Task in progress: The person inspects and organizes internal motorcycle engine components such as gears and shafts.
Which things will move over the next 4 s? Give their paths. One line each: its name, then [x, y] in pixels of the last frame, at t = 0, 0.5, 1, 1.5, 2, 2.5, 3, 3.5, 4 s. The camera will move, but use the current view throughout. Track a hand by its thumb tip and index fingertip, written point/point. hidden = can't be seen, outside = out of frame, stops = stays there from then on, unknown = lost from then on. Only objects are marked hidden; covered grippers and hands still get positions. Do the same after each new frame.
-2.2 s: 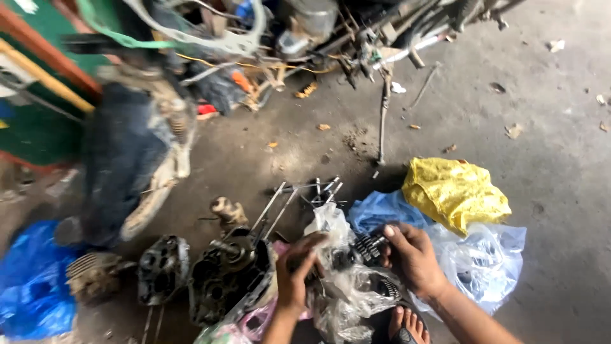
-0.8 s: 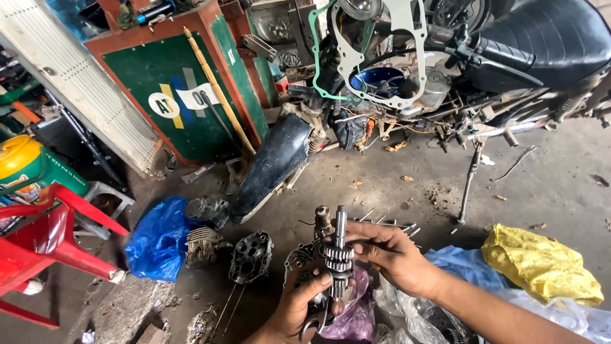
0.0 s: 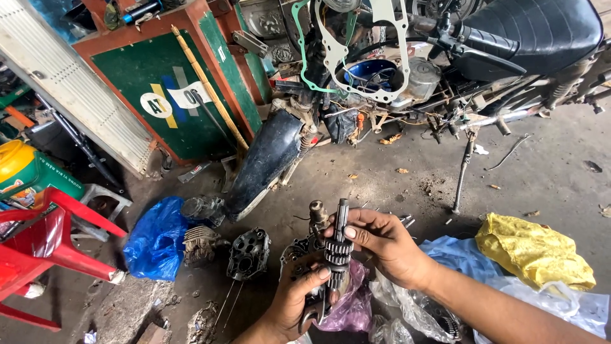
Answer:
slim transmission shaft with small gears: [339, 250] [342, 247] [354, 240] [424, 251] [455, 342] [447, 332] [450, 325] [435, 280] [397, 249]
gear shift drum with forks: [314, 299] [317, 295] [330, 287] [346, 317] [364, 317] [379, 316] [393, 315] [388, 280] [350, 256]
oily clear plastic bag: [418, 313] [418, 313] [418, 313] [418, 313] [418, 296] [406, 314] [409, 319] stops
left hand: [327, 269]/[334, 259] [328, 263]/[337, 258] [335, 255]/[339, 251] [364, 326]/[358, 324] [426, 324]/[434, 309] [404, 335]/[410, 322] [408, 316]/[407, 313] [394, 270]/[397, 268] [374, 260]/[370, 256]
right hand: [349, 231]/[334, 225] [355, 227]/[336, 219] [369, 218]/[347, 210] [418, 235]/[413, 239] [445, 338]/[450, 334] [440, 338]/[456, 319] [443, 323]/[448, 321] [444, 264]/[428, 264] [404, 230]/[379, 230]

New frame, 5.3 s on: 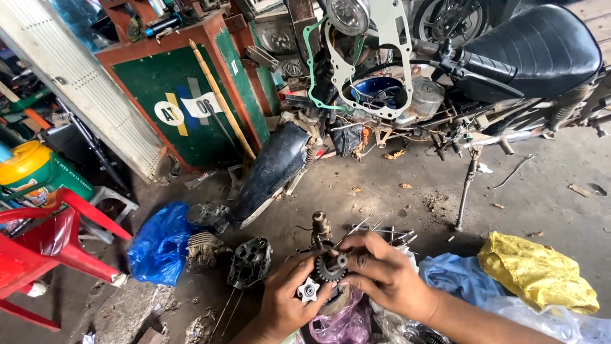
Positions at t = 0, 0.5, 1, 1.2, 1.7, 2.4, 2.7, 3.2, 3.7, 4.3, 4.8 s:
slim transmission shaft with small gears: [332, 265] [331, 273] [326, 265] [323, 264] [326, 269] [334, 267] [354, 266] [353, 260] [394, 249] [459, 289] [455, 273]
gear shift drum with forks: [308, 289] [310, 291] [306, 285] [306, 280] [309, 280] [311, 277] [323, 277] [317, 285] [306, 286] outside outside
oily clear plastic bag: [414, 338] [414, 338] [414, 338] [414, 338] [414, 338] [414, 338] [414, 338] [414, 338] [414, 338] [414, 338] [403, 318]
left hand: [330, 282]/[321, 252] [321, 283]/[320, 249] [329, 281]/[321, 252] [330, 281]/[324, 257] [337, 291]/[335, 285] [334, 289]/[320, 274] [348, 289]/[344, 284] [337, 280]/[329, 283] [324, 275]/[333, 277] outside outside
right hand: [344, 287]/[340, 262] [345, 305]/[326, 289] [347, 293]/[359, 280] [340, 290]/[340, 271] [345, 294]/[342, 276] [357, 244]/[353, 233] [350, 250]/[350, 253] [360, 242]/[348, 242] [392, 225]/[384, 230] [456, 272]/[466, 279] [427, 314]/[422, 311]

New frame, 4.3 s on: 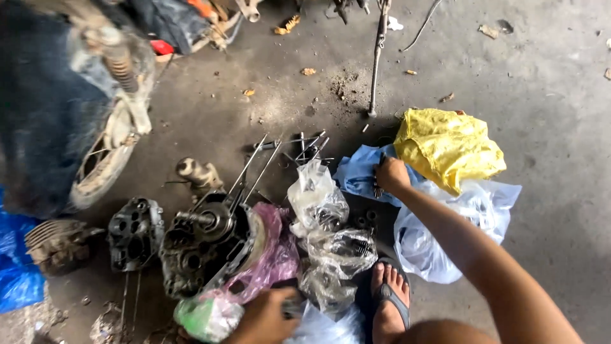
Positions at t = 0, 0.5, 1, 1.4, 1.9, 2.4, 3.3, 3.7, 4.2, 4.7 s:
gear shift drum with forks: [290, 308] [324, 281] [348, 263] hidden hidden hidden [318, 259] [328, 261] [362, 170] [353, 162]
transmission shaft with large gears: [357, 246] [358, 244] [359, 242] [361, 246] [380, 239] [384, 256] [387, 264] [345, 265] [376, 263] [386, 256]
oily clear plastic bag: [342, 251] [327, 243] [338, 244] [341, 247] [342, 248] [337, 260] [323, 239] [331, 254] stops
left hand: [297, 319]/[296, 301] [354, 269]/[353, 260] [355, 276]/[337, 245] [351, 273]/[333, 242] [339, 271]/[324, 236] [308, 272]/[310, 265] [315, 281]/[322, 273] [314, 282]/[316, 274] [372, 171]/[360, 164] [356, 173]/[344, 163]
right hand: [375, 166]/[385, 170] [350, 230]/[346, 227] [353, 256]/[367, 226] [363, 259]/[371, 231] [386, 244]/[372, 232] [392, 242]/[372, 244] [393, 255]/[374, 261] [334, 259]/[328, 258] [370, 258]/[359, 260] [378, 251]/[368, 254]

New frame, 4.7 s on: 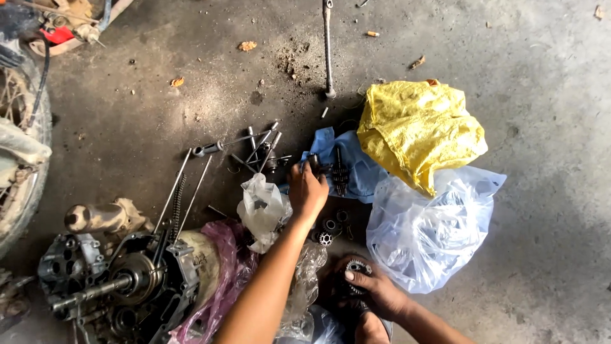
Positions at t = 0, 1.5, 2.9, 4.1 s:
gear shift drum with forks: [314, 166] [328, 186] stops
transmission shaft with large gears: [356, 278] [275, 265] [250, 289] [235, 280]
left hand: [321, 174]/[307, 164] [242, 284]/[257, 236] [218, 292]/[236, 262] [191, 283]/[220, 251]
right hand: [347, 273]/[339, 273] [290, 295]/[283, 236] [274, 318]/[279, 284] [302, 319]/[304, 300]

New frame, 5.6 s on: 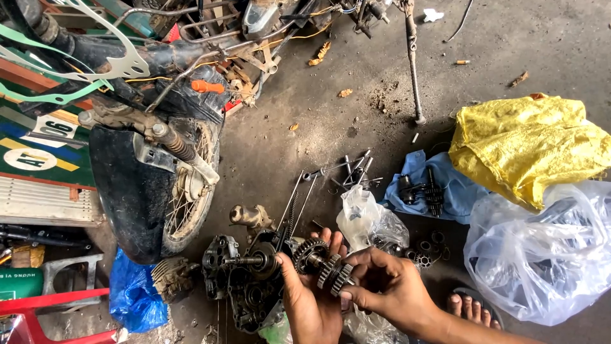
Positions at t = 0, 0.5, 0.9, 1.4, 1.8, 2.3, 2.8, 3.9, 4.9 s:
transmission shaft with large gears: [324, 266] [323, 266] [328, 268] [342, 269] [351, 265] [355, 265] [357, 270] [364, 268] [367, 277]
left hand: [275, 260]/[316, 235] [276, 262]/[314, 235] [285, 275]/[312, 242] [324, 271]/[335, 247] [339, 275]/[335, 255] [340, 276]/[336, 259] [339, 283]/[333, 263] [350, 278]/[341, 258] [355, 287]/[347, 269]
right hand: [346, 295]/[348, 266] [353, 288]/[347, 261] [357, 286]/[345, 258] [358, 289]/[349, 254] [365, 284]/[357, 250] [367, 282]/[360, 248] [370, 290]/[364, 253] [375, 289]/[369, 255] [385, 291]/[370, 256]

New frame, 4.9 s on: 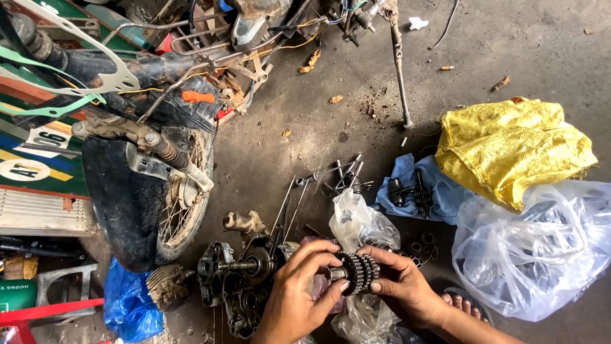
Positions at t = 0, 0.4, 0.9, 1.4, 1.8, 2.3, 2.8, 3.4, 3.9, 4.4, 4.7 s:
transmission shaft with large gears: [355, 273] [355, 274] [363, 276] [366, 279] [366, 280] [375, 264] [385, 256] [365, 241] [356, 249] [354, 256] [346, 248]
left hand: [343, 283]/[335, 266] [340, 282]/[332, 268] [349, 291]/[350, 269] [353, 293]/[353, 271] [353, 292]/[353, 271] [358, 274]/[360, 255] [365, 265]/[366, 246] [368, 263]/[348, 231] [363, 275]/[335, 248] [353, 277]/[344, 259] [345, 270]/[342, 261]
right hand: [374, 287]/[360, 254] [369, 288]/[359, 255] [371, 293]/[363, 254] [371, 299]/[359, 259] [373, 294]/[359, 259] [378, 282]/[371, 246] [385, 276]/[377, 239] [402, 238]/[372, 221] [377, 270]/[357, 227] [382, 269]/[350, 230] [366, 268]/[350, 226]

